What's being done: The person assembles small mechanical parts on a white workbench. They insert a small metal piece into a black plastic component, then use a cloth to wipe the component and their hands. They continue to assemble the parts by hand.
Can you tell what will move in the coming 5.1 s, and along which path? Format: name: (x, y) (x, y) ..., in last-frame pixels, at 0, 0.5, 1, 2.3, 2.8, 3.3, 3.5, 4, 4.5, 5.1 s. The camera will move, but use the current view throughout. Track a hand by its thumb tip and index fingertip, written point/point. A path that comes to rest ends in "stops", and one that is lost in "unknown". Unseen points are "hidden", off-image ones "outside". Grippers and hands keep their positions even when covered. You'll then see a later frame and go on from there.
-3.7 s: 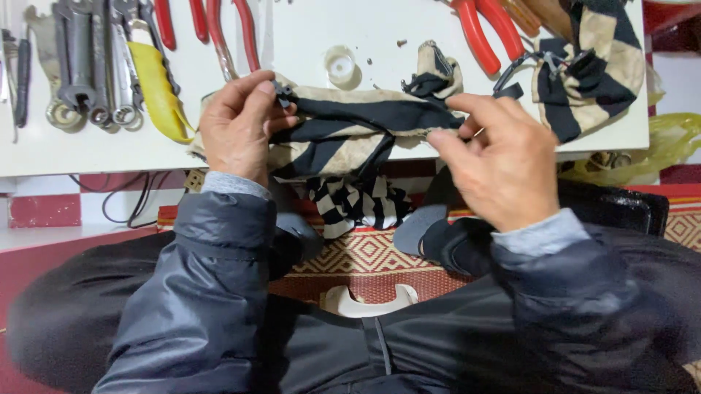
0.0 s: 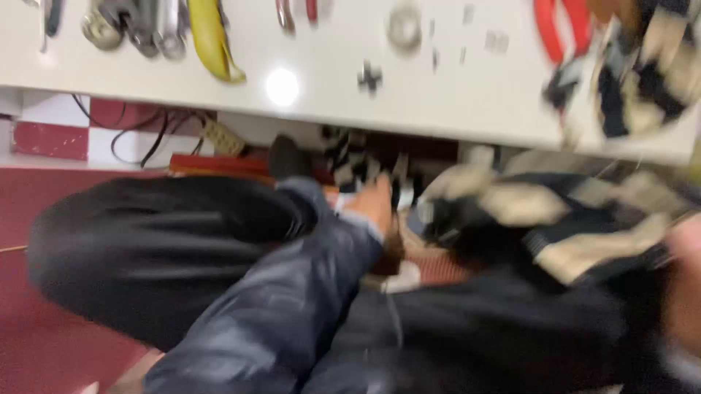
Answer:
black and beige striped cloth: (548, 219) (577, 172) (604, 128) stops
black and white checkered cloth: (361, 164) (373, 187) (420, 204) (472, 260) (461, 269) (464, 276) (451, 247) (409, 231) (391, 260) (391, 260)
red patterned woven mat: (433, 263) (433, 263) (433, 263) (433, 263) (433, 263) (433, 263) (433, 263) (357, 167) (366, 154) (327, 173)
left hand: (387, 221)/(380, 205) (347, 208)/(348, 207) (376, 202)/(373, 191) (419, 220)/(427, 231) (448, 269)/(453, 254) (448, 268)/(452, 270) (420, 248)/(408, 242) (380, 228)/(373, 204) (369, 210)/(372, 210) (369, 237)/(372, 221)

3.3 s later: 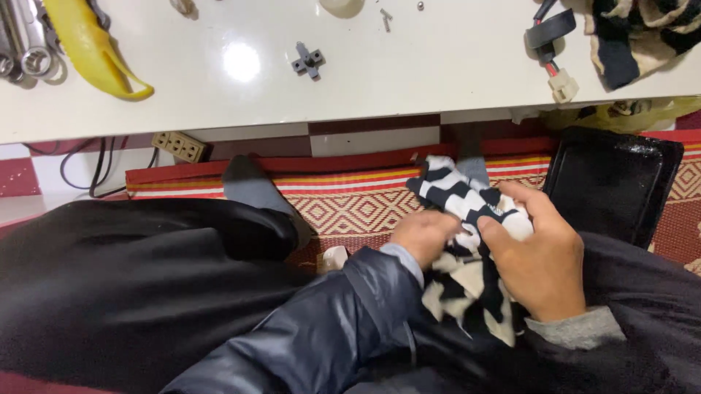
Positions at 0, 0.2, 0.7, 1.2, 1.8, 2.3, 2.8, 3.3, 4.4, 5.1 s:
black and white checkered cloth: (469, 241) (451, 212) (405, 191) (391, 222) (391, 222) (391, 222) (391, 222) (391, 222) (395, 219) (385, 221)
red patterned woven mat: (350, 208) (350, 208) (307, 181) (309, 164) (293, 174) (257, 175) (232, 191) (219, 198) (313, 202) (313, 202)
left hand: (451, 229)/(457, 227) (419, 209)/(406, 202) (373, 191)/(362, 165) (358, 173)/(362, 173) (364, 200)/(365, 182) (360, 192)/(357, 172) (358, 190)/(351, 168) (347, 187)/(345, 167) (386, 221)/(384, 214) (451, 211)/(446, 200)
right hand: (487, 219)/(500, 186) (456, 205)/(477, 186) (395, 227)/(394, 209) (394, 153)/(402, 163) (379, 133)/(397, 131) (341, 143)/(353, 138) (326, 150)/(316, 131) (321, 145)/(320, 124) (453, 200)/(456, 192) (433, 191)/(440, 191)

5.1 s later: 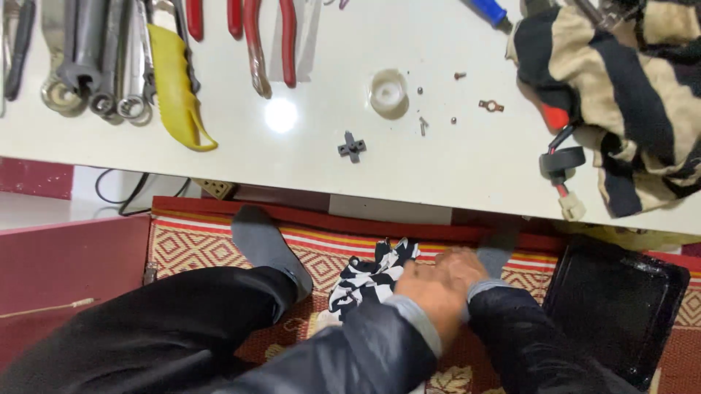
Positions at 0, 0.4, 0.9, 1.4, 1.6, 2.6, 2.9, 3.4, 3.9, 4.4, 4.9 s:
round white plastic cap: (387, 91) (387, 91) (387, 91) (387, 91) (387, 91) (387, 91) (387, 91) (387, 91) (387, 91) (398, 88) (411, 77)
tiny metal spring piece: hidden hidden (480, 80) (477, 128) (465, 83) (453, 37) hidden hidden hidden hidden hidden
left hand: (452, 296)/(449, 284) (477, 318)/(467, 350) (311, 102)/(310, 84) (308, 175)/(310, 130) (318, 165)/(320, 124) (351, 141)/(351, 142) (333, 154)/(338, 149) (335, 146)/(338, 125) (386, 152)/(361, 83) (383, 120)/(372, 90) (431, 142)/(389, 70)
right hand: (436, 269)/(443, 271) (398, 263)/(415, 274) (480, 93)/(482, 88) (485, 140)/(492, 131) (475, 74)/(469, 60) (456, 40)/(463, 34) outside (552, 165)/(555, 165) (415, 148)/(427, 150) (417, 91)/(423, 91) (490, 105)/(500, 103)

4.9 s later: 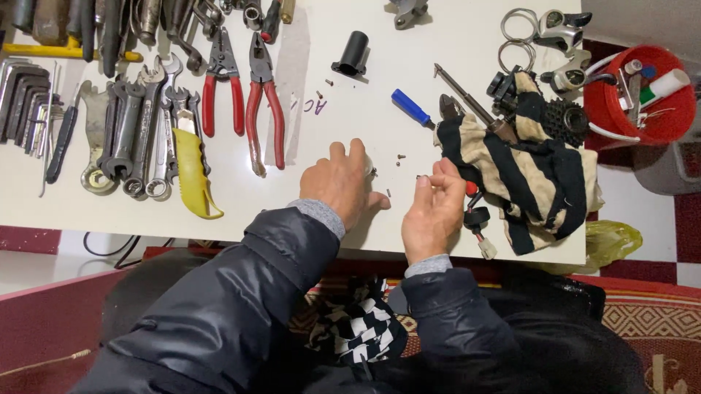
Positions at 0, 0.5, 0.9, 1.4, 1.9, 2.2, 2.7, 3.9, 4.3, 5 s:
black cross-shaped plastic part: hidden hidden hidden (361, 160) (356, 160) (357, 159) (360, 162) (362, 170) (386, 179) (403, 201)
round white plastic cap: (369, 159) (378, 152) (374, 142) stops
small copper contact plate: (421, 177) (407, 165) (395, 155) stops
left hand: (386, 205)/(354, 156) (382, 171)/(361, 143) (367, 180)/(351, 140) (354, 170)/(345, 149) (332, 158)/(334, 152) (339, 164)/(341, 151) (315, 170)/(327, 156) (362, 178)/(353, 165) (371, 188)/(381, 159) (387, 209)/(405, 180)
right hand: (423, 181)/(429, 180) (396, 150)/(400, 148) (414, 168)/(420, 168) (416, 155)/(421, 155) (497, 178)/(503, 171) (449, 198)/(450, 190) (411, 220)/(409, 214) (407, 214)/(407, 204) (419, 199)/(424, 184) (420, 195)/(416, 185)

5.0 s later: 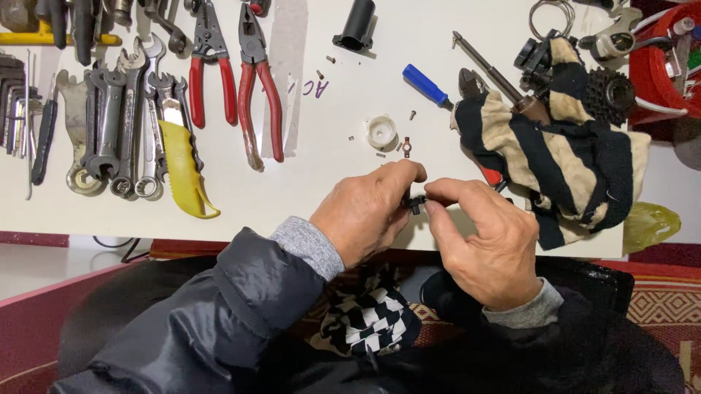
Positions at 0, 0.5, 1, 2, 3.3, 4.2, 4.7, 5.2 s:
black cross-shaped plastic part: (415, 204) (416, 204) (419, 204) (419, 205) (413, 206) (423, 194) (430, 191) (429, 192)
left hand: (397, 213)/(418, 180) (398, 217)/(414, 181) (403, 215)/(413, 199) (396, 211)/(403, 204) (401, 217)/(407, 199) (424, 207)/(420, 178) (433, 209)/(424, 171) (431, 210)/(422, 169)
right hand: (435, 200)/(430, 189) (433, 202)/(426, 192) (440, 200)/(429, 189) (434, 209)/(431, 195) (426, 206)/(425, 194) (441, 202)/(448, 189) (446, 200)/(457, 191) (445, 201)/(454, 191)

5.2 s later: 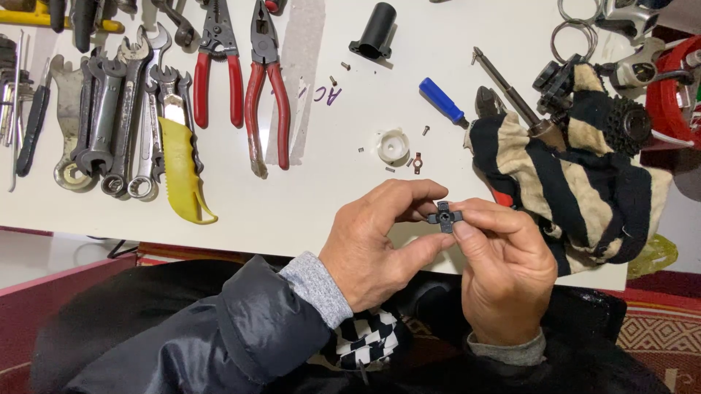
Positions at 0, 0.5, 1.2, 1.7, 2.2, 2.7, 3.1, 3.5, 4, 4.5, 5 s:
black cross-shaped plastic part: (445, 217) (443, 217) (434, 217) (436, 217) (443, 215) (436, 218) (425, 224) (407, 218) (337, 165) (323, 163) (317, 157)
left hand: (448, 239)/(441, 194) (446, 240)/(442, 195) (440, 236)/(434, 200) (442, 241)/(439, 201) (430, 215)/(443, 200) (425, 216)/(441, 214) (421, 216)/(430, 215) (401, 212)/(415, 199) (325, 157)/(332, 150) (308, 152)/(318, 149) (297, 152)/(311, 146)
right hand: (459, 226)/(470, 217) (459, 226)/(469, 216) (451, 223)/(458, 211) (454, 222)/(460, 208) (460, 219)/(462, 206) (450, 217)/(452, 210) (436, 221)/(434, 213) (422, 212)/(420, 205) (394, 165)/(393, 147) (353, 147)/(355, 154) (341, 148)/(349, 155)

